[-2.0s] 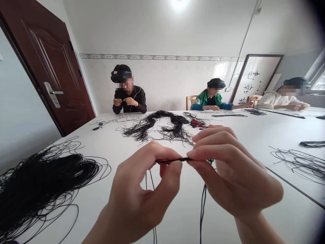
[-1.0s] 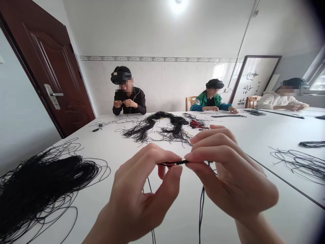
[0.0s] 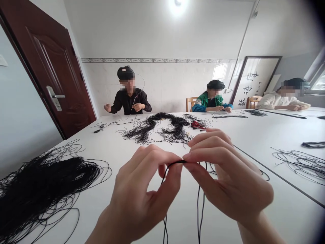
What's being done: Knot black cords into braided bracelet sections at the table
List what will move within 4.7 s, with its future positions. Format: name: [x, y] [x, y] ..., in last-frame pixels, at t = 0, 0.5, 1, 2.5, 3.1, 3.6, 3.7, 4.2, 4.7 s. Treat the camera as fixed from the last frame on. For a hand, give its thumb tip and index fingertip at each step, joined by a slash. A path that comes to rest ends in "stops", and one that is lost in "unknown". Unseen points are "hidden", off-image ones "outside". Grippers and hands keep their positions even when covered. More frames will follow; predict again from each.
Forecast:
left hand: [173, 164]/[183, 168] [174, 165]/[184, 169] [170, 163]/[181, 167] [173, 169]/[182, 172] [170, 167]/[178, 171] [169, 168]/[174, 174] [168, 168]/[174, 174] [169, 168]/[177, 171] [169, 169]/[181, 170]

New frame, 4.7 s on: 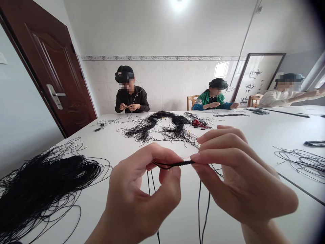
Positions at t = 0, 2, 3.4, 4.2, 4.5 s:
left hand: [171, 168]/[184, 170] [170, 161]/[183, 165] [173, 170]/[183, 171] [165, 168]/[175, 173] [170, 169]/[176, 173]
right hand: [193, 158]/[196, 164] [215, 178]/[215, 158] [196, 167]/[196, 171] stops

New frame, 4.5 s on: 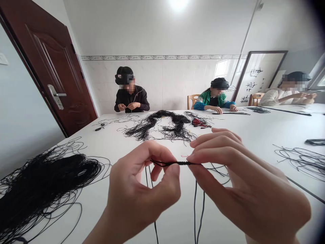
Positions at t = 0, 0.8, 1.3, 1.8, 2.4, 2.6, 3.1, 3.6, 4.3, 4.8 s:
black cord with knotted section: [184, 163] [184, 164] [185, 164] [185, 165] [185, 165] [185, 165] [183, 151] [181, 150] stops
left hand: [167, 165]/[173, 168] [169, 166]/[179, 172] [172, 163]/[179, 174] [169, 163]/[177, 176] [173, 163]/[178, 180] [172, 164]/[177, 176] [168, 152]/[171, 166] [171, 157]/[173, 156] [170, 151]/[173, 153] [169, 151]/[173, 155]
right hand: [192, 163]/[192, 167] [191, 164]/[192, 169] [193, 163]/[191, 168] [194, 162]/[192, 169] [193, 163]/[190, 169] [192, 164]/[191, 170] [198, 156]/[198, 158] [195, 155]/[192, 157] [195, 152]/[191, 155] [192, 153]/[190, 154]

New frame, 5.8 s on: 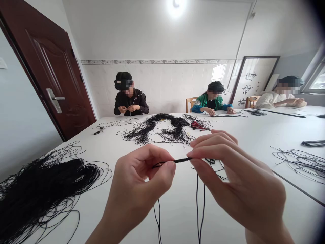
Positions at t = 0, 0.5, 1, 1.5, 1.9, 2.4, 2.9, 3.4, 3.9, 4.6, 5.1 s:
left hand: [170, 161]/[174, 166] [172, 162]/[176, 168] [173, 163]/[176, 168] [174, 163]/[176, 169] [175, 163]/[178, 170] [174, 163]/[178, 169] [175, 164]/[179, 168] [175, 164]/[180, 169] [177, 164]/[182, 169] [177, 163]/[180, 170] [178, 167]/[182, 171]
right hand: [194, 158]/[192, 162] [193, 159]/[192, 162] [194, 160]/[192, 163] [194, 160]/[192, 165] [194, 161]/[191, 166] [192, 161]/[190, 166] [192, 161]/[191, 167] [192, 162]/[190, 168] stops

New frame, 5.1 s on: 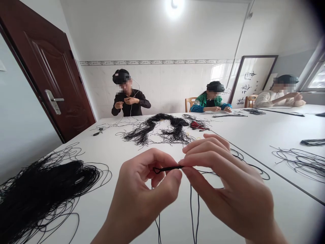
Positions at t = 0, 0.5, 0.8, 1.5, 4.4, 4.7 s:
black cord with knotted section: [180, 167] [179, 168] [181, 163] [171, 128] hidden hidden
left hand: [176, 169]/[179, 173] [180, 168]/[180, 175] [173, 157]/[173, 177] [172, 134]/[170, 161] [157, 199]/[157, 197] [154, 159]/[158, 157]
right hand: [188, 166]/[186, 172] [188, 165]/[185, 171] [186, 163]/[183, 163] [170, 127]/[168, 133] unknown

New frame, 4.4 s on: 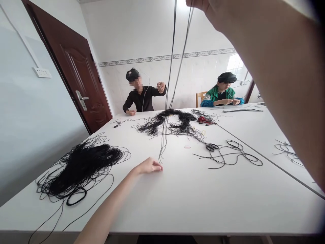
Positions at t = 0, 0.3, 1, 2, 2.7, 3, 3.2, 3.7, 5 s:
left hand: [163, 166]/[163, 167] [161, 135]/[164, 136] [162, 134]/[164, 138] [163, 137]/[164, 137] [162, 138]/[164, 137] [162, 138]/[163, 137] stops

